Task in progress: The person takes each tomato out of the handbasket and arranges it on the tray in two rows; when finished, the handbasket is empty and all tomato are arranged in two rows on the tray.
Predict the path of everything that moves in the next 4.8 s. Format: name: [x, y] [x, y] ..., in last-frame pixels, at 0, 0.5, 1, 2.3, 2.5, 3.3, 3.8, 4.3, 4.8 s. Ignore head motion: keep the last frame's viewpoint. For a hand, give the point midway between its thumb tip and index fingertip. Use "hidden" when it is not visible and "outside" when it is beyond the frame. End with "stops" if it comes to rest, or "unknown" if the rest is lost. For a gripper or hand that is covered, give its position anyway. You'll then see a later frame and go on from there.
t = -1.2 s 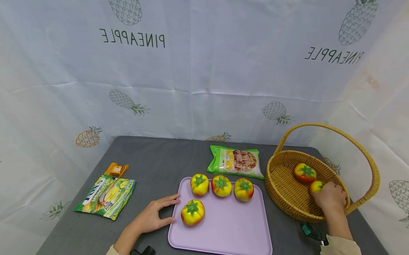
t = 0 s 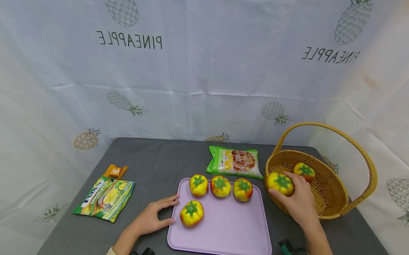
yellow-red tomato with green stem: [280, 184] [255, 189] [233, 201] [218, 213] stops
right hand: [279, 183] [252, 190] [231, 202] [215, 216] [216, 215] [251, 187] [288, 162] [302, 155] [305, 165]

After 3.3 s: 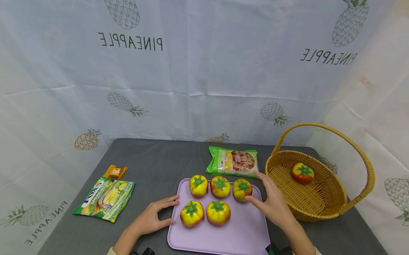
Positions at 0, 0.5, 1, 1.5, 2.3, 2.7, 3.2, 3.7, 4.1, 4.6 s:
yellow-red tomato with green stem: [302, 173] [302, 173] [302, 173] [302, 172] [301, 171] [298, 168] [287, 170] [273, 181] [257, 202] [248, 215]
right hand: [251, 187] [287, 162] [301, 155] [304, 166] [302, 168] [297, 166] [287, 169] [273, 182] [256, 203] [244, 217]

